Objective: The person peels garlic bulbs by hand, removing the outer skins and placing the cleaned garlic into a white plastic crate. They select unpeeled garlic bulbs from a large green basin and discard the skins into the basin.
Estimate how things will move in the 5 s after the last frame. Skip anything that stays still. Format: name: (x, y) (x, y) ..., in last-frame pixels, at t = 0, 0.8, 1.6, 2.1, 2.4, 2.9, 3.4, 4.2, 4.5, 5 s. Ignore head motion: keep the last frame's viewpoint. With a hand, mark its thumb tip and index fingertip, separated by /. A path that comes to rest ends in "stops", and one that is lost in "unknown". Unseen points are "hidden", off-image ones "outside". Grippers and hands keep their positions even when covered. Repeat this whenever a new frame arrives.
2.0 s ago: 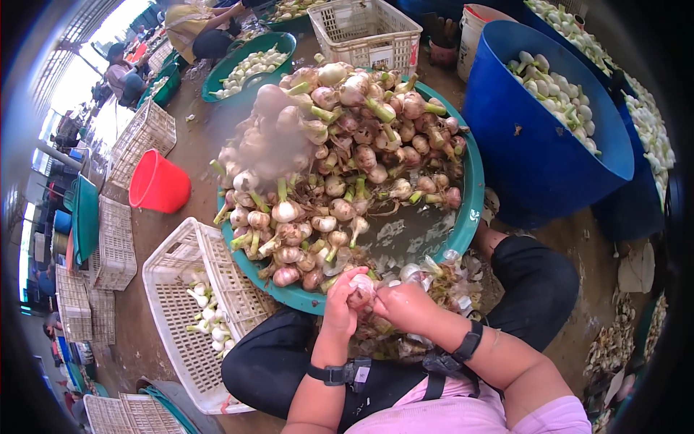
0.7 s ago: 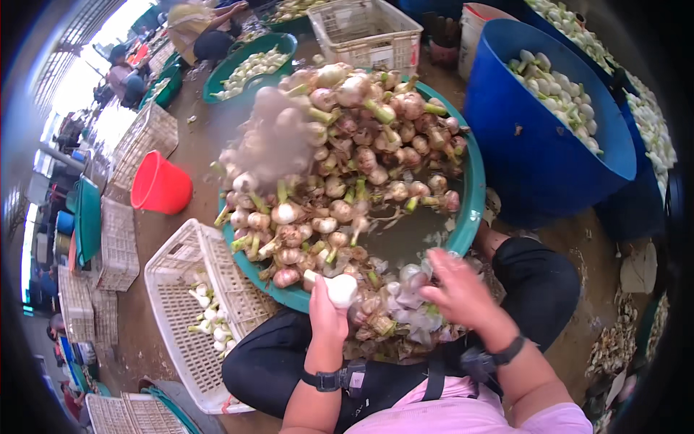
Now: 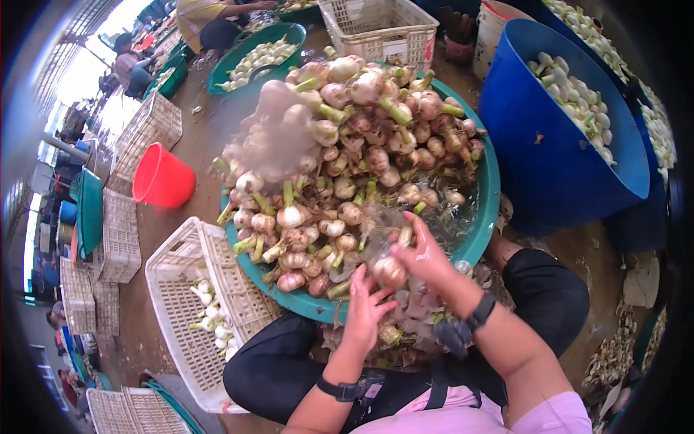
garlic bulb: (389, 271) (381, 307) (380, 312) (396, 306) (363, 285) (375, 300) (363, 302) (388, 290) (366, 293) (438, 238)
garlic bulb: hidden (473, 251) (473, 251) (473, 251) (473, 251) (473, 251) (473, 251) (473, 251) (473, 251) (416, 273)
left hand: (354, 280)/(364, 267) (379, 294)/(383, 280) (369, 294)/(374, 283) (394, 317)/(399, 298) (344, 284)/(352, 278) (359, 293)/(356, 297) (335, 292)/(341, 299) (403, 326)/(399, 322) (333, 294)/(342, 298) (302, 301)/(337, 281)
right hand: (396, 245)/(395, 231) (389, 307)/(390, 315) (393, 314)/(390, 303) (400, 287)/(394, 296) (408, 322)/(397, 319) (391, 317)/(388, 290) (423, 319)/(421, 311) (403, 300)/(411, 300) (416, 313)/(427, 313) (476, 214)/(436, 211)

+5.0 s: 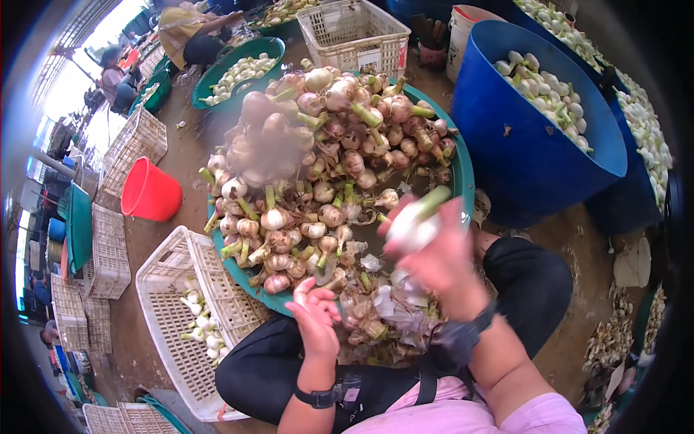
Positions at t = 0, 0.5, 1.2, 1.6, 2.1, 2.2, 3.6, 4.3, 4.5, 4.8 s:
garlic bulb: (393, 261) (371, 275) (349, 292) (365, 294) (328, 278) (341, 284) hidden hidden hidden hidden
garlic bulb: (408, 225) (408, 225) (408, 225) (408, 225) (408, 225) (408, 225) (340, 288) (365, 286) (337, 287) (324, 290)
left hand: (287, 298)/(320, 279) (343, 275)/(354, 269) (342, 278)/(351, 271) (363, 300)/(368, 282) (320, 283)/(317, 273) (330, 285)/(326, 271) (339, 272)/(347, 278) (364, 298)/(358, 274) (311, 277)/(327, 270) (305, 280)/(322, 278)
right hand: (449, 203)/(410, 204) (381, 281)/(373, 258) (368, 287)/(370, 299) (378, 275)/(375, 284) (384, 324)/(379, 320) (380, 308)/(374, 288) (357, 301)/(367, 301) (376, 269)/(368, 277) (399, 287)/(388, 285) (415, 282)/(408, 286)

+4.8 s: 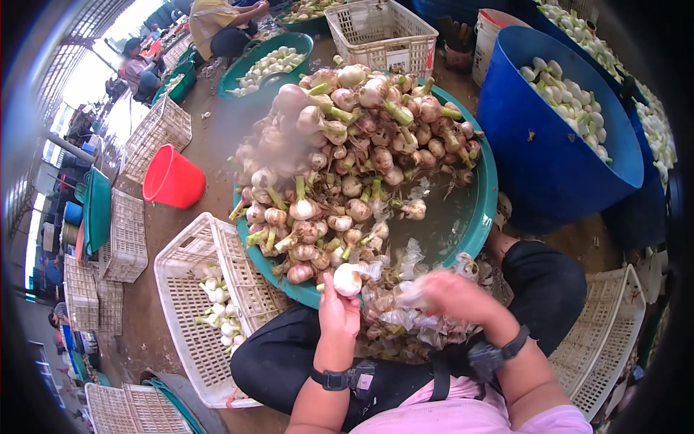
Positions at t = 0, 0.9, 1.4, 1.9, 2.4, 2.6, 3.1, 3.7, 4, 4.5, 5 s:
garlic bulb: (347, 280) (510, 122) hidden hidden hidden hidden hidden hidden hidden hidden hidden
garlic bulb: (415, 209) (415, 209) (346, 276) (368, 290) (373, 295) (379, 289) (336, 286) (264, 302) hidden hidden hidden
garlic bulb: (381, 230) (381, 230) (381, 230) (381, 230) (381, 230) (381, 230) (381, 230) (381, 230) (366, 254) (343, 290) (359, 290)
left hand: (325, 273)/(341, 271) (318, 276)/(336, 270) (338, 268)/(353, 264) (359, 277)/(367, 269) (377, 295)/(376, 270) (379, 299)/(383, 276) (320, 279)/(332, 277) (249, 311)/(263, 300) (270, 290)/(288, 279) (344, 275)/(354, 284) (371, 289)/(373, 275)
right hand: (433, 277)/(426, 281) (489, 149)/(446, 144) (366, 264)/(367, 259) (381, 289)/(386, 295) (387, 279)/(393, 287) (388, 269)/(387, 281) (462, 269)/(454, 279) (351, 262)/(359, 267) (371, 242)/(372, 240) (374, 299)/(371, 294) (378, 281)/(379, 287)

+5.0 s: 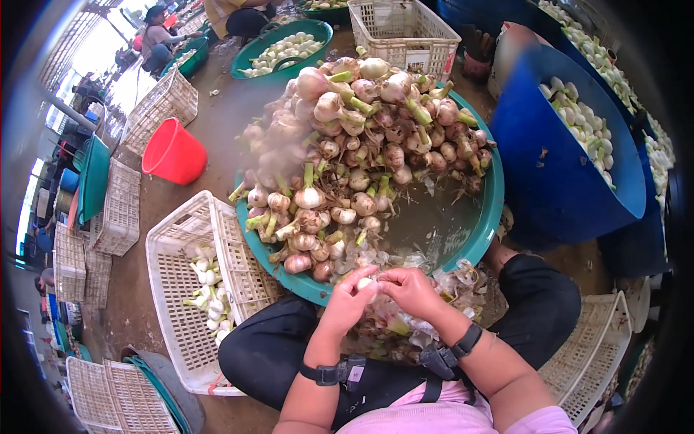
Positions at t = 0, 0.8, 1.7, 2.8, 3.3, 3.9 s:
garlic bulb: (371, 226) (371, 226) (372, 224) (374, 290) (369, 294) (376, 287)
left hand: (373, 286)/(376, 272) (351, 275)/(349, 267) (245, 285)/(261, 277) (381, 301)/(374, 263) (375, 304)/(365, 257) (381, 292)/(376, 263)
right hand: (381, 278)/(381, 284) (375, 289)/(375, 272) (366, 219)/(363, 226) (387, 275)/(383, 280) (380, 293)/(386, 298) (383, 268)/(380, 276)

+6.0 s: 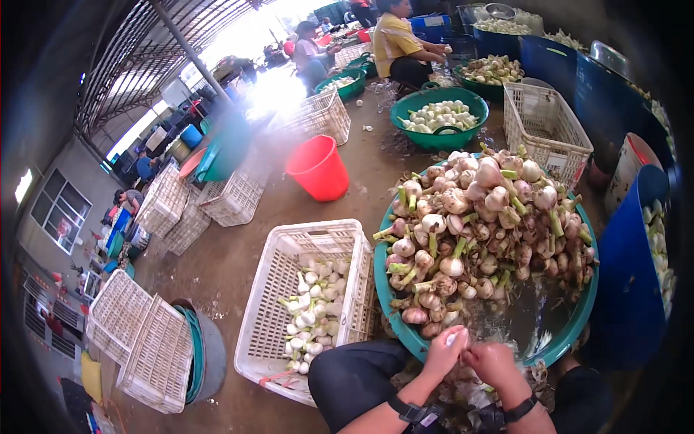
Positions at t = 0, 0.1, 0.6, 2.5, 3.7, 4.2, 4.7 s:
garlic bulb: (455, 340) (462, 341) (468, 347) (444, 345) hidden hidden hidden
garlic bulb: hidden hidden (519, 324) (519, 324) (465, 352) (475, 360) (453, 344)
left hand: (464, 330)/(464, 326) (470, 334)/(470, 329) (468, 334)/(472, 333) (430, 325)/(446, 333) (470, 330)/(473, 340) (478, 369)/(483, 341) (438, 324)/(452, 328)
right hand: (468, 353)/(475, 353) (468, 360)/(474, 363) (480, 348)/(480, 355) (515, 328)/(494, 335) (470, 359)/(476, 363) (490, 346)/(483, 354) (516, 365)/(504, 360)

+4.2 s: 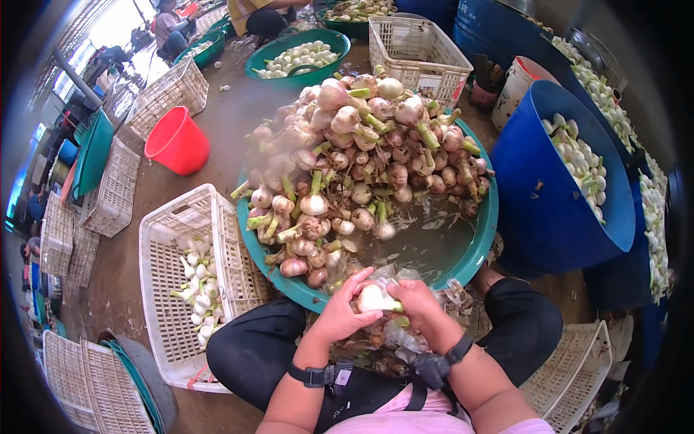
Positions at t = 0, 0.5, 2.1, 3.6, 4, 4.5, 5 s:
garlic bulb: (373, 299) (344, 287) hidden hidden hidden hidden hidden
garlic bulb: hidden hidden hidden (367, 291) (334, 272) (331, 285) (345, 294)
left hand: (380, 308)/(376, 277) (320, 271)/(338, 270) (301, 273)/(306, 272) (362, 303)/(372, 279) (310, 267)/(315, 265) (300, 269)/(315, 267) (323, 275)/(331, 284)
right hand: (388, 280)/(383, 290) (422, 296)/(407, 292) (330, 269)/(327, 262) (374, 283)/(372, 289) (397, 317)/(396, 316) (351, 308)/(357, 292) (383, 293)/(379, 292)

